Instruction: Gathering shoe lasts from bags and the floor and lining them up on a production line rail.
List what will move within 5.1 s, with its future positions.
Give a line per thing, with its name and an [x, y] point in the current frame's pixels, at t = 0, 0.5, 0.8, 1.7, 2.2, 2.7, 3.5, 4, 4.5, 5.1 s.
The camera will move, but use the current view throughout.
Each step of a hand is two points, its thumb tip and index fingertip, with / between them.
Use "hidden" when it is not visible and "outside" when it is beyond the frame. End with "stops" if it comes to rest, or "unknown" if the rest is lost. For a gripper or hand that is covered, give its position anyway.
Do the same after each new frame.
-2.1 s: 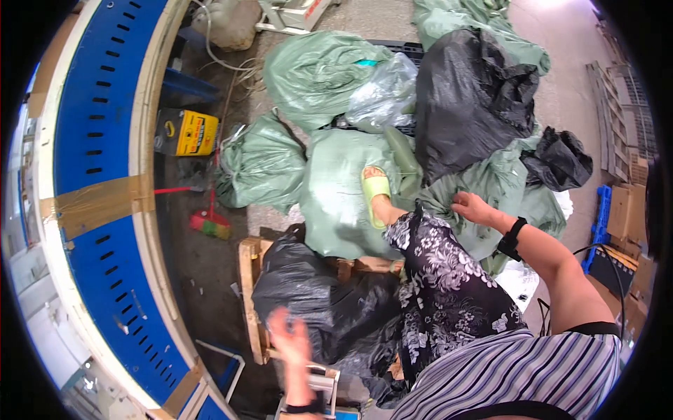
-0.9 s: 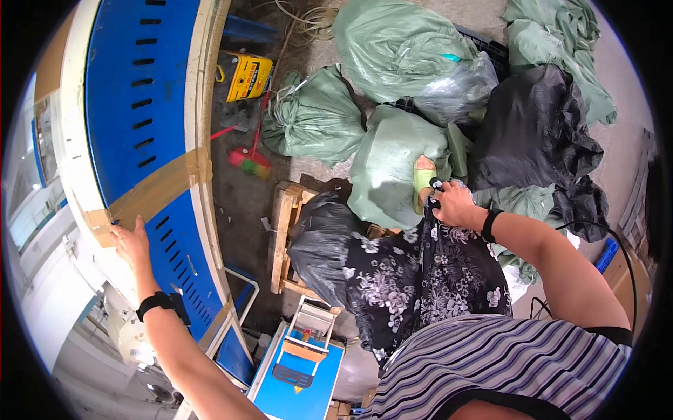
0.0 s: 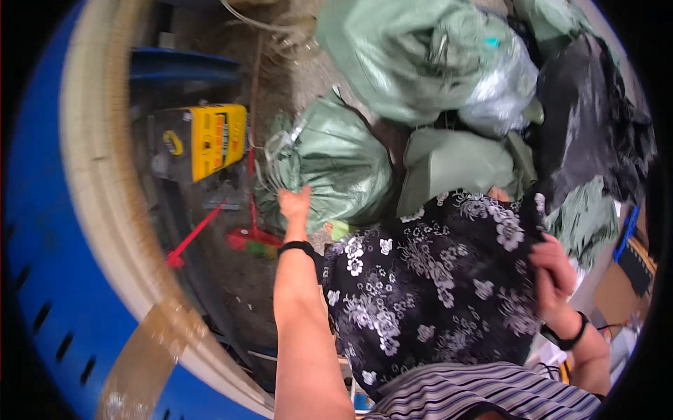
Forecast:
green woven sack tied with white string: [331, 163] [333, 166] [338, 195] [359, 282] [577, 238] [536, 133] [545, 163] [527, 124] [524, 113] [532, 118]
left hand: [306, 188]/[277, 185] [337, 182]/[340, 190] [369, 274]/[373, 284] outside unknown
right hand: [543, 266]/[538, 262] [560, 280]/[561, 276] [447, 247]/[460, 248] [374, 279]/[370, 273] [608, 363]/[602, 360] [602, 207]/[595, 207] [590, 280]/[579, 283] [492, 274]/[476, 243] [511, 126]/[505, 138] [543, 203]/[541, 222]

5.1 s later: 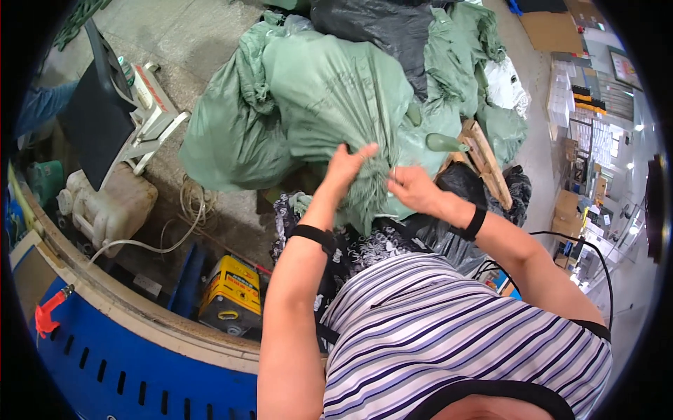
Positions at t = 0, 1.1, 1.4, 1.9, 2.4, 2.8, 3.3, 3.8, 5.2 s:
left hand: [369, 147]/[356, 148] [372, 195]/[364, 193] [344, 155]/[346, 160] [343, 136]/[343, 131] [343, 144]/[332, 130] [395, 143]/[380, 122] [433, 157]/[426, 162] [376, 152]/[375, 139] [395, 195]/[400, 211]
right hand: [384, 184]/[395, 185] [361, 139]/[360, 150] [373, 132]/[373, 143] [370, 123]/[364, 133] [363, 108]/[365, 120] [369, 108]/[373, 101] [389, 102]/[401, 95] [422, 135]/[415, 141] [394, 135]/[390, 144]

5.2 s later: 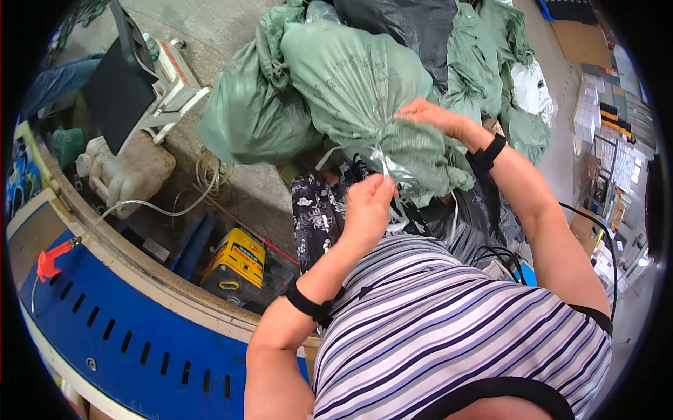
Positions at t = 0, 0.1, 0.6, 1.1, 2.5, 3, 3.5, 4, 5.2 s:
green woven sack tied with white string: [360, 89] [349, 87] [336, 69] [344, 64] [357, 69] [357, 69] hidden hidden hidden
left hand: [390, 178]/[394, 195] [384, 186]/[385, 201] [352, 164]/[351, 172] [377, 123]/[381, 130] [145, 57]/[125, 60] [147, 43]/[140, 52] [151, 44]/[146, 48] [127, 25]/[125, 33] unknown
right hand: [399, 120]/[395, 129] [390, 121]/[396, 128] [396, 128]/[381, 129] [396, 136]/[389, 119] [414, 18]/[419, 16] unknown

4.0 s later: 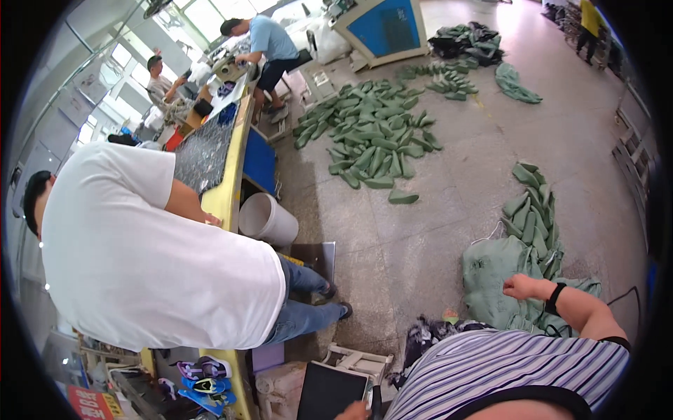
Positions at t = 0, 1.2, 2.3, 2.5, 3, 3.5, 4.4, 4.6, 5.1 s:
green shoe last: hidden [345, 148] [348, 176] [338, 174] [292, 134] [216, 141] hidden hidden hidden
blue-green shoe last: hidden hidden [361, 148] [357, 147] [292, 103] [227, 124] hidden hidden hidden
left hand: [372, 399]/[366, 392] [311, 182]/[312, 185] [345, 176]/[346, 176] [334, 183]/[333, 183] [294, 137]/[294, 143] [218, 163]/[218, 172] [316, 157]/[315, 158] [334, 163]/[334, 158] [338, 176]/[337, 172]
right hand: [505, 294]/[506, 292] [425, 154]/[428, 158] [362, 163]/[376, 166] [364, 162]/[374, 165] [312, 110]/[312, 121] [229, 131]/[229, 138] [332, 154]/[334, 158] [341, 155]/[343, 158] [349, 148]/[350, 148]

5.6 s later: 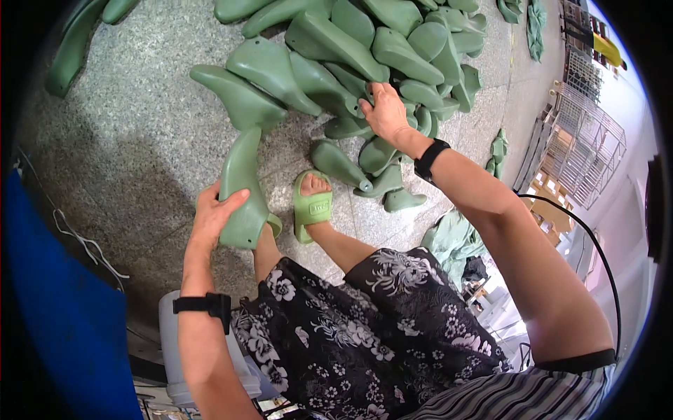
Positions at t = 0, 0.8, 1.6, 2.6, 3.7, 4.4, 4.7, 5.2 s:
green shoe last: [243, 191] [275, 284] hidden hidden hidden outside outside outside
green shoe last: [334, 44] [387, 163] hidden hidden hidden hidden hidden hidden
left hand: [245, 192]/[238, 184] [263, 323]/[287, 285] unknown
right hand: [365, 99]/[370, 88] [418, 179]/[436, 164] unknown

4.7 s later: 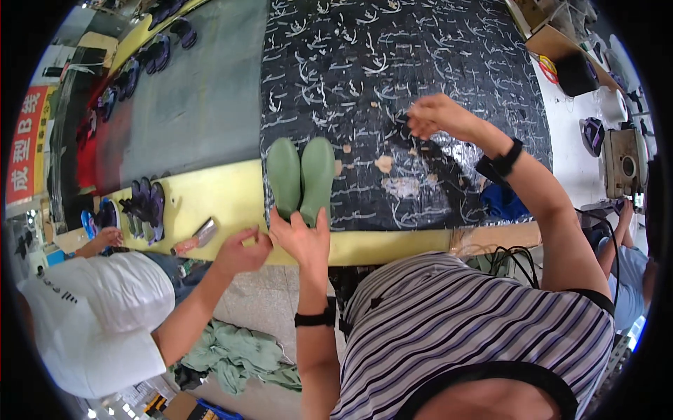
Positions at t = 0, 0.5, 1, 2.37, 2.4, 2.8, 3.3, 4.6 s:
green shoe last: [284, 177] [261, 190] [269, 192] stops
green shoe last: [317, 178] [293, 187] [302, 196] stops
green shoe last: hidden hidden hidden [410, 257] [409, 258] [402, 246] [401, 240] [377, 200]
green shoe last: [434, 282] [434, 282] [434, 282] [434, 282] [434, 282] [434, 282] [439, 273] [446, 207]
left hand: [321, 212]/[299, 214] [302, 219]/[261, 206] [370, 279]/[377, 268] [411, 266]/[412, 256] [411, 267]/[412, 256] [404, 249]/[407, 240] [407, 238]/[403, 233] [393, 215]/[377, 189]
right hand: [413, 108]/[410, 116] [444, 205]/[442, 206] [398, 292]/[402, 291] [424, 296]/[424, 297] [427, 296]/[428, 296] [424, 277]/[431, 275] [435, 287]/[441, 286] [436, 230]/[453, 231]

